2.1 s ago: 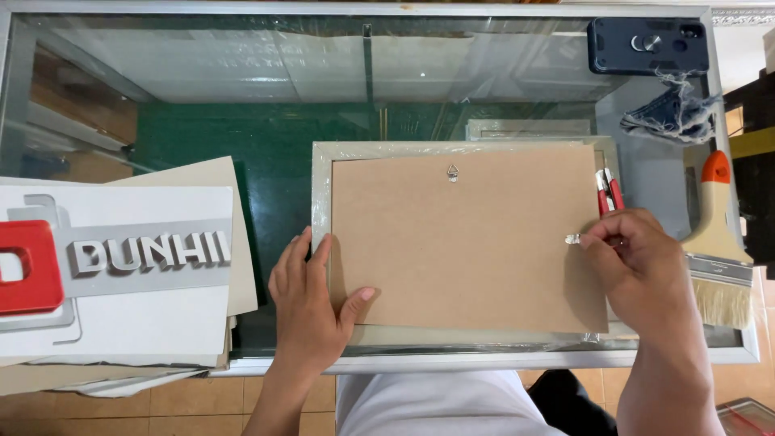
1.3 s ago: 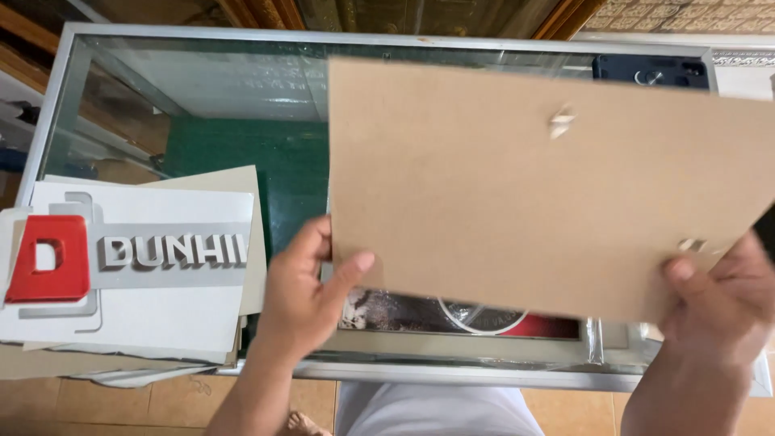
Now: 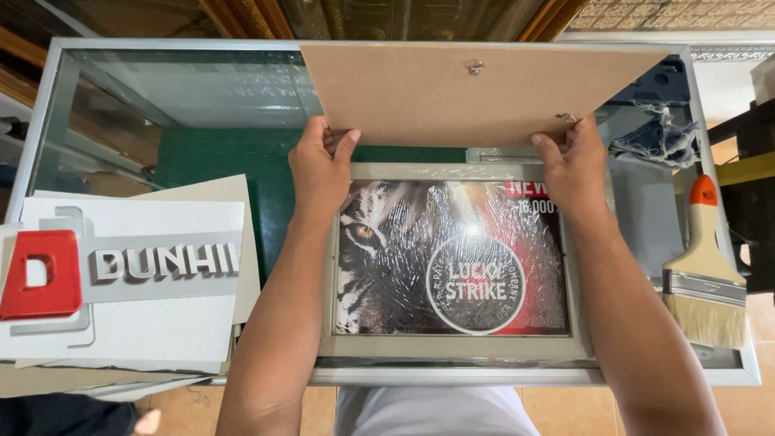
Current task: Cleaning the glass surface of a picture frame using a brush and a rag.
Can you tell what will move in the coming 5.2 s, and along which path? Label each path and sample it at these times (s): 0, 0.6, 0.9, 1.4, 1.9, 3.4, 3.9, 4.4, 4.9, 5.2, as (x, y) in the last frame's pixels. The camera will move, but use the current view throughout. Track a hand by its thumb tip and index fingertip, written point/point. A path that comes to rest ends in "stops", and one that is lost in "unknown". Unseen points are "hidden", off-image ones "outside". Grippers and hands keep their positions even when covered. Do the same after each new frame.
brown backing board: (472, 97) (457, 67) (456, 68) (444, 101) stops
left hand: (355, 132)/(341, 124) (358, 140)/(339, 112) (358, 141)/(336, 109) (361, 146)/(347, 122) (362, 146)/(353, 129) (360, 146)/(351, 124) (361, 145)/(350, 121) (360, 146)/(353, 123) (346, 261)/(345, 250) (349, 341)/(346, 324)
right hand: (537, 137)/(555, 109) (537, 138)/(558, 119) (537, 140)/(560, 114) (526, 150)/(543, 115) (519, 149)/(531, 126) (519, 149)/(530, 125) (519, 149)/(531, 125) (521, 148)/(531, 125) (547, 257)/(547, 244) (554, 340)/(555, 317)

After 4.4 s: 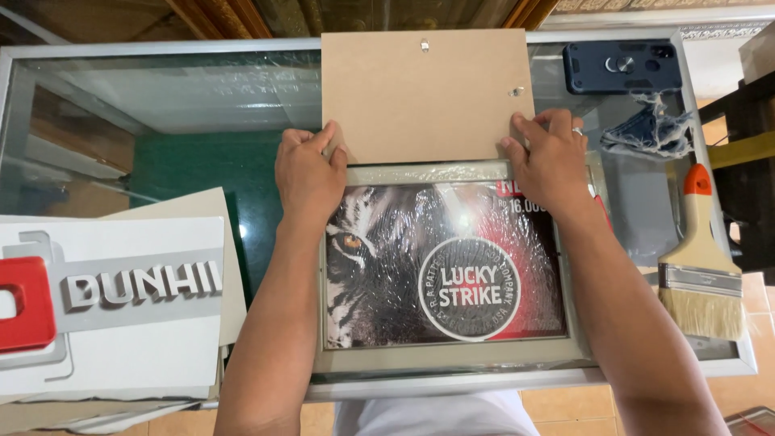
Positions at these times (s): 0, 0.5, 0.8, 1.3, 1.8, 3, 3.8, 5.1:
clear plastic sheet: (444, 263) (444, 263) (439, 267) (438, 266) (444, 272) (423, 86) (428, 107) (428, 107)
Lucky Strike tiger poster: (444, 264) (444, 264) (444, 264) (444, 264) (444, 264) (444, 264) (444, 264) (427, 260)
left hand: (341, 152)/(332, 128) (331, 276)/(330, 264) (339, 357)/(335, 341) (332, 347)/(330, 349) (324, 333)/(322, 334) (394, 104)/(353, 49) (382, 336)/(309, 250) (368, 332)/(316, 269)
right hand: (507, 145)/(516, 121) (538, 259)/(537, 245) (549, 342)/(548, 320) (560, 332)/(557, 325) (603, 315)/(600, 309) (466, 98)/(503, 41) (620, 278)/(588, 266) (540, 293)/(536, 285)

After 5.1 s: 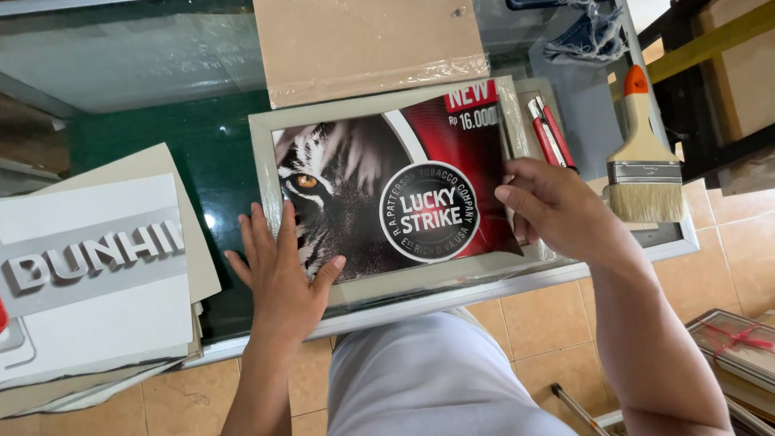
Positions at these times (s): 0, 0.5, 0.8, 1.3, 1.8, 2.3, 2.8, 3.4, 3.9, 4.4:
Lucky Strike tiger poster: (394, 184) (456, 266) (477, 294) (500, 324) hidden hidden hidden hidden hidden hidden
left hand: (345, 259)/(285, 205) (317, 249)/(271, 207) (314, 252)/(276, 212) (311, 253)/(268, 212) (305, 250)/(264, 207) (315, 248)/(262, 205) (353, 288)/(282, 218) (303, 188)/(288, 158) (319, 128)/(316, 122) (326, 128)/(324, 126)

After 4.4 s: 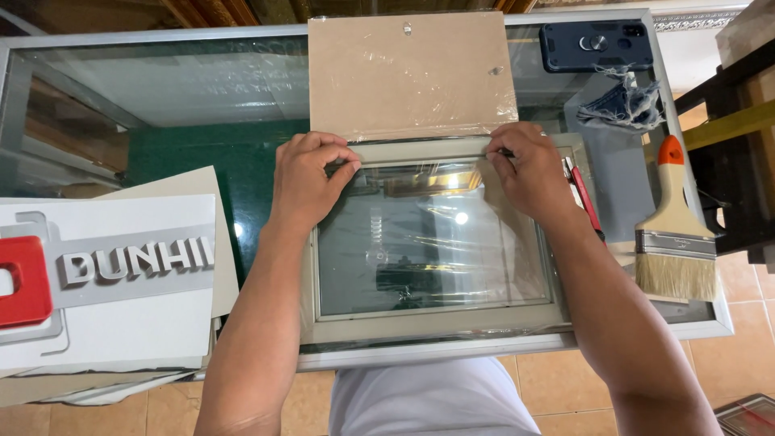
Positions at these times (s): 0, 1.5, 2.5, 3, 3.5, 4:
paintbrush with orange-tipped handle: (673, 222) (665, 228) (484, 196) (413, 184) (523, 242) (520, 269)
left hand: (355, 166)/(353, 164) (360, 351)/(285, 276) (362, 351)/(291, 274) stops
right hand: (493, 156)/(493, 152) (633, 267)/(692, 237) (487, 185)/(475, 163) (404, 184)/(401, 157) (516, 244)/(520, 204) (504, 269)/(499, 234)

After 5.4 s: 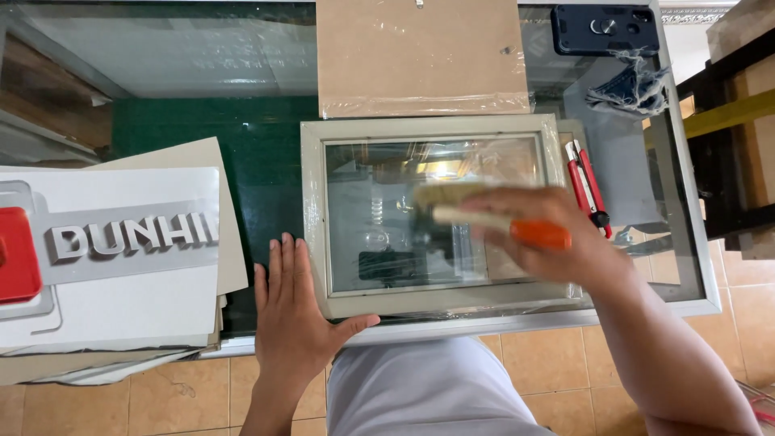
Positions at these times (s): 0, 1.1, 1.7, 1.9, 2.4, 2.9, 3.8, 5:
paintbrush with orange-tipped handle: (472, 216) (459, 232) (442, 230) (509, 227) (417, 241) (359, 207) (354, 159) (365, 265)
left hand: (378, 320)/(296, 243) (350, 351)/(294, 218) (457, 239)/(451, 225) (525, 240)/(523, 228) (432, 253)/(430, 244) (389, 225)/(388, 211) (374, 166)/(369, 159) (381, 326)/(290, 244)
right hand: (477, 241)/(464, 216) (461, 232)/(448, 184) (603, 232)/(597, 194) (607, 266)/(611, 200) (556, 261)/(602, 197) (549, 267)/(600, 199) (547, 268)/(599, 204) (386, 284)/(371, 261)

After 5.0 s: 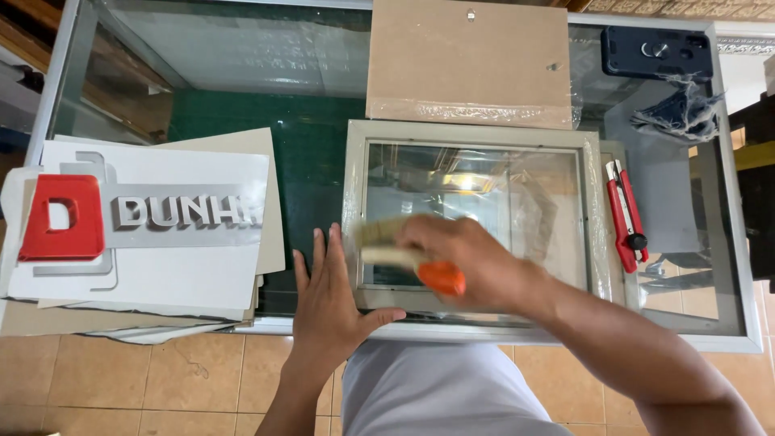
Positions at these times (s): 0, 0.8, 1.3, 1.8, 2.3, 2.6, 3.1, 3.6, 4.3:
paintbrush with orange-tipped handle: (400, 256) (515, 271) (571, 287) (626, 313) (448, 248) (564, 252) (453, 212) (640, 183) (683, 188)
left hand: (406, 318)/(328, 231) (418, 315)/(335, 230) (418, 314)/(336, 231) (416, 317)/(331, 231) (407, 328)/(339, 230) (401, 314)/(335, 231) (404, 322)/(344, 217) (403, 315)/(344, 217) (481, 290)/(445, 178)
right hand: (417, 276)/(406, 252) (508, 289)/(485, 271) (555, 313)/(534, 293) (612, 327)/(596, 299) (446, 254)/(460, 227) (555, 257)/(570, 233) (441, 226)/(450, 196) (619, 188)/(627, 167) (686, 196)/(712, 160)

